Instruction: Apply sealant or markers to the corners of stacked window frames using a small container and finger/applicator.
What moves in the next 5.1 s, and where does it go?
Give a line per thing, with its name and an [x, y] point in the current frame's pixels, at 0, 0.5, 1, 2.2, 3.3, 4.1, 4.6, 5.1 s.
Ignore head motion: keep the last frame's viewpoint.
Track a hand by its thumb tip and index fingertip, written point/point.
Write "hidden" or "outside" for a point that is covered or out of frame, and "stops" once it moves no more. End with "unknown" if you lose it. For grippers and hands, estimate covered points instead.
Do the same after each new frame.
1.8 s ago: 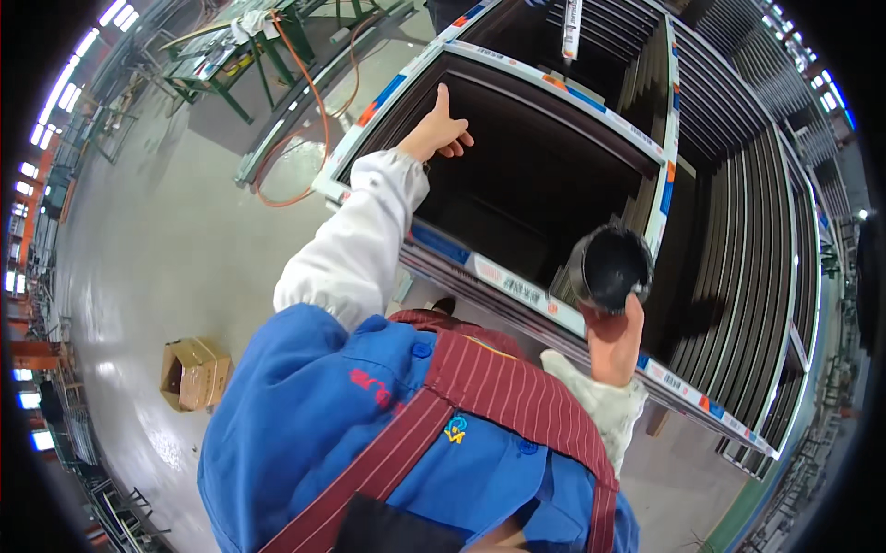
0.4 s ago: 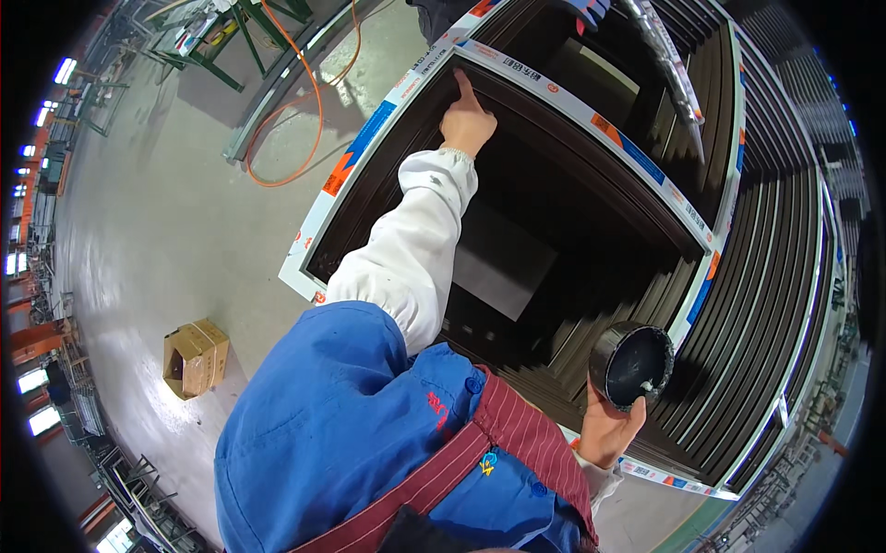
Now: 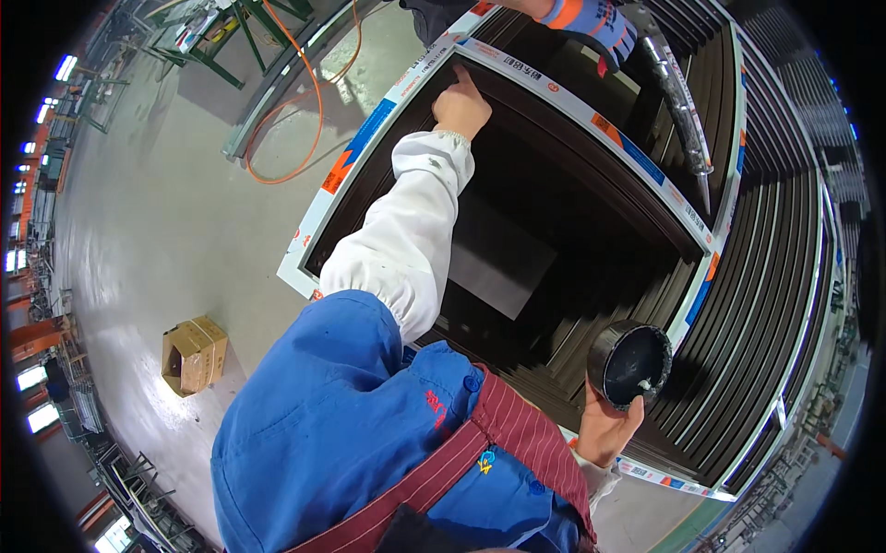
small round metal container: [630, 362] [629, 363] [628, 364] [629, 378] [631, 394] stops
left hand: [480, 103]/[451, 65] [484, 112]/[458, 69] [484, 101]/[453, 67] [612, 272]/[615, 247] [487, 125]/[446, 89] [477, 126]/[455, 98] [472, 126]/[450, 90] [474, 127]/[456, 90]

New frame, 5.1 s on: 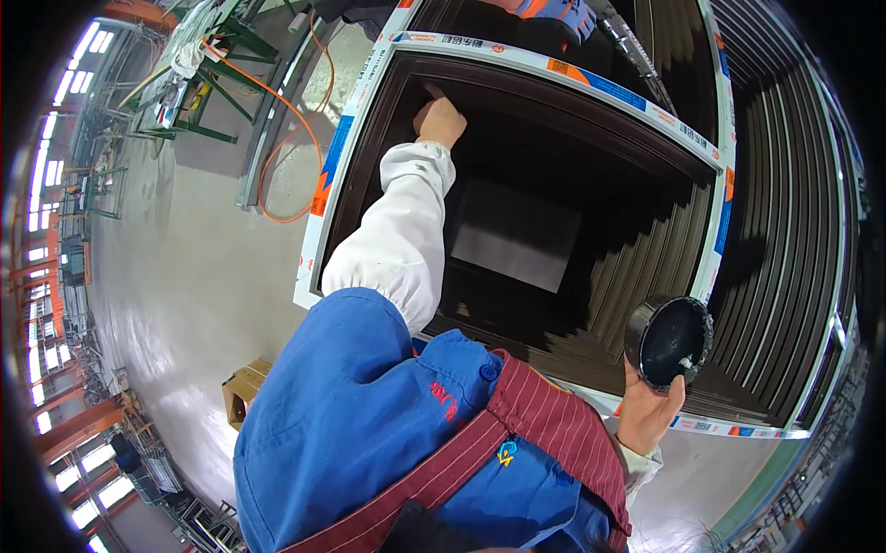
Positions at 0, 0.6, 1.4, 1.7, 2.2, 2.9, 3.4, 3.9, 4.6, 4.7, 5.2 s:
small round metal container: [669, 341] [663, 337] [665, 352] [678, 373] [683, 377] [682, 377] [680, 375] [678, 371] [683, 368] stops
left hand: [452, 113]/[422, 84] [448, 113]/[419, 85] [658, 302]/[665, 303] [664, 197]/[701, 170] [670, 196]/[705, 171] [678, 199]/[702, 177] [665, 191]/[694, 172] [697, 312]/[708, 291] [649, 215]/[674, 187] [653, 211]/[676, 185] [656, 205]/[674, 194]
right hand: [682, 381]/[684, 344] [679, 375]/[679, 338] [676, 387]/[675, 348] [684, 409]/[688, 375] [687, 413]/[694, 382] [686, 413]/[692, 381] [686, 411]/[690, 379] [684, 407]/[687, 375] [691, 403]/[694, 372] stops

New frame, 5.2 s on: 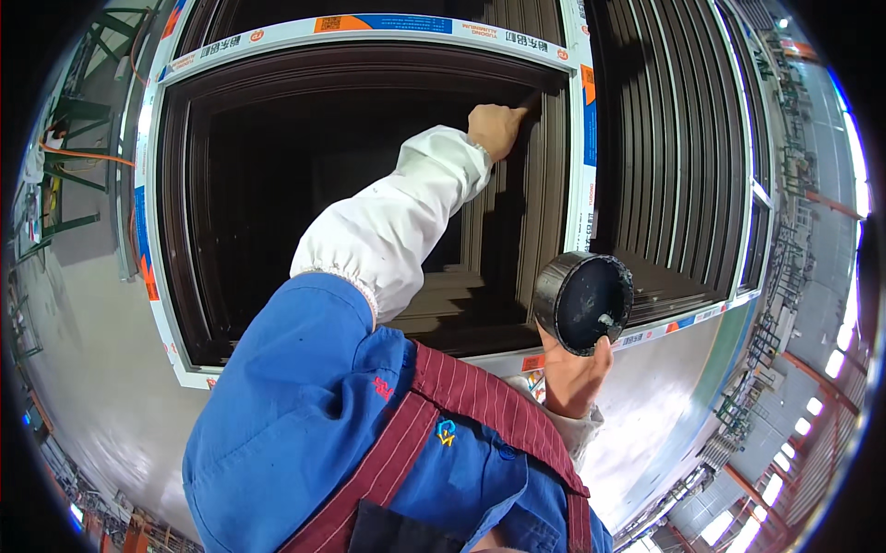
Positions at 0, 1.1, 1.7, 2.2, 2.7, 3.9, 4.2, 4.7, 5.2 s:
small round metal container: [584, 301] hidden [582, 313] [562, 336] [541, 336] [294, 405] [274, 431] [233, 444] [230, 418]
left hand: [505, 126]/[525, 108] [497, 133]/[521, 111] [522, 198]/[539, 162] [513, 317]/[526, 305] [297, 299]/[296, 243] [226, 453]/[251, 442] [235, 473]/[239, 445] [178, 462]/[185, 433] [164, 426]/[181, 398]

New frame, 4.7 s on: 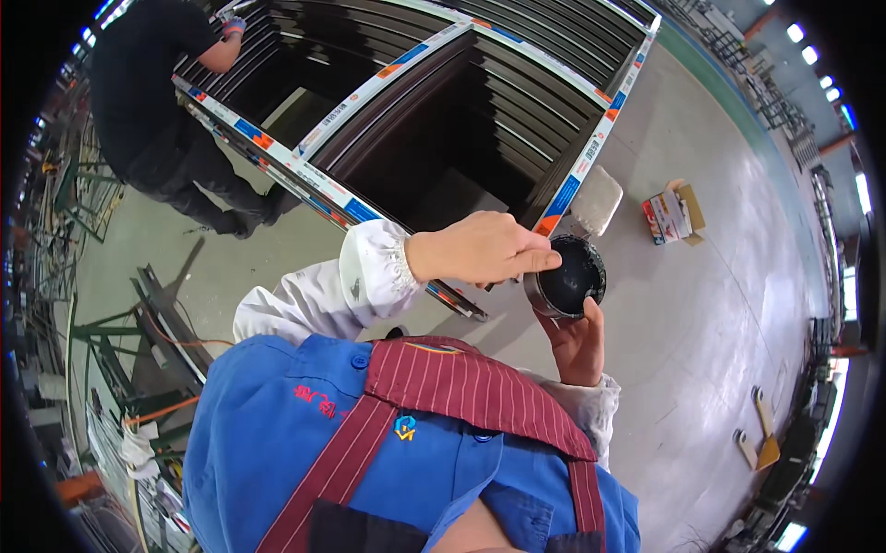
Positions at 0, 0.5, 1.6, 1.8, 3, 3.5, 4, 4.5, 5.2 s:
small round metal container: [565, 276] [544, 252] [583, 296] [579, 296] hidden hidden hidden [581, 313] [582, 314]
left hand: [555, 263]/[533, 270] [520, 230]/[509, 225] [575, 139]/[604, 122] [573, 135]/[602, 119] [567, 131]/[588, 115] [574, 133]/[572, 133] [574, 124]/[587, 124] [567, 127]/[589, 121] [570, 119]/[591, 121]
right hand: [593, 299]/[568, 278] [566, 279]/[547, 257] [587, 316]/[589, 306] [584, 316]/[587, 306] unknown

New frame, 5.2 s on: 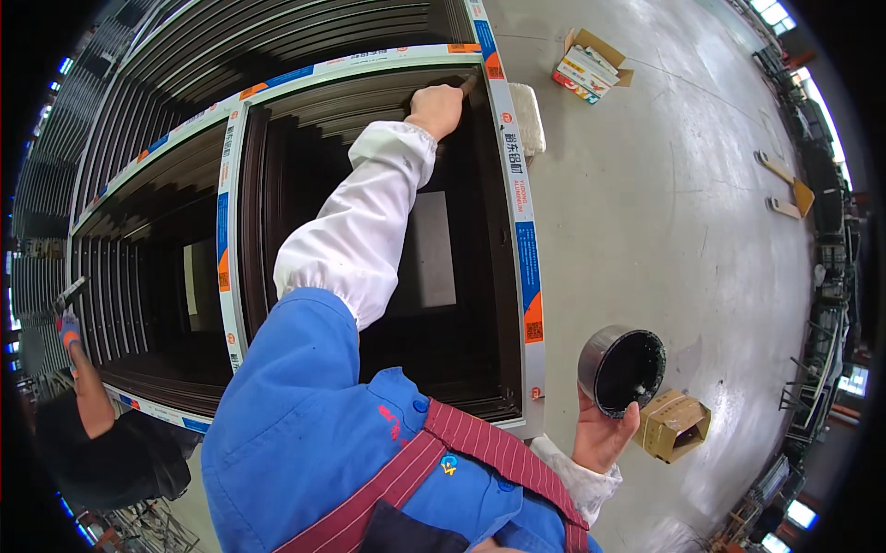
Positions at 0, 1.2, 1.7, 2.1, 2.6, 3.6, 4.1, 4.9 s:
small round metal container: [623, 369] [576, 406] [622, 406] [642, 401] [640, 400] [633, 389] [636, 395] hidden
left hand: [448, 101]/[471, 81] [493, 398]/[515, 375] [459, 144]/[469, 98] [481, 131]/[490, 93] [473, 125]/[485, 94] [466, 133]/[472, 98] [478, 129]/[484, 108] [445, 118]/[459, 104]
right hand: [636, 408]/[631, 374] [602, 437]/[582, 398] [631, 447]/[628, 400] [646, 440]/[642, 397] [647, 439]/[644, 396] [641, 428]/[638, 387] [641, 434]/[639, 390] unknown

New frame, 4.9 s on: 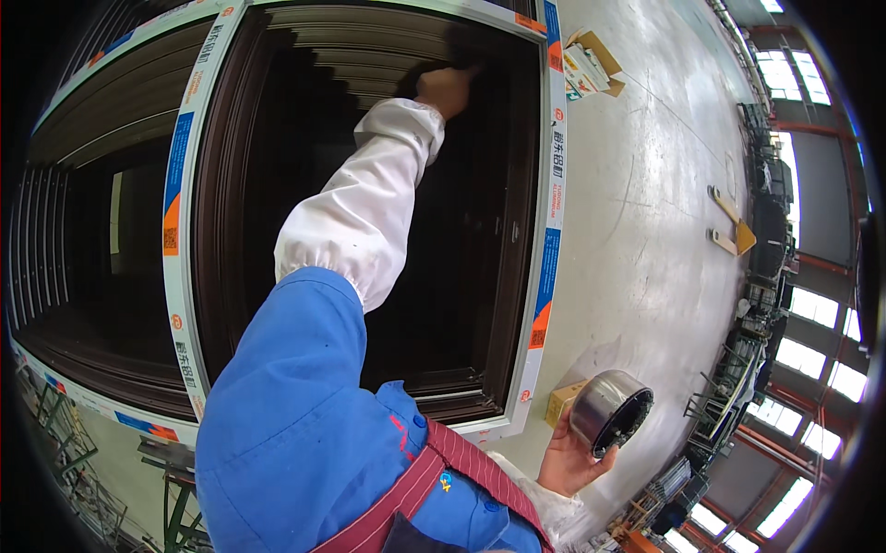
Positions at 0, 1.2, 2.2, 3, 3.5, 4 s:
small round metal container: hidden [526, 495] [518, 524] [516, 524] hidden hidden
left hand: [461, 83]/[479, 72] [477, 502]/[513, 488] [451, 373]/[501, 411] [442, 375]/[492, 407] [454, 383]/[492, 399] [476, 381]/[497, 395]

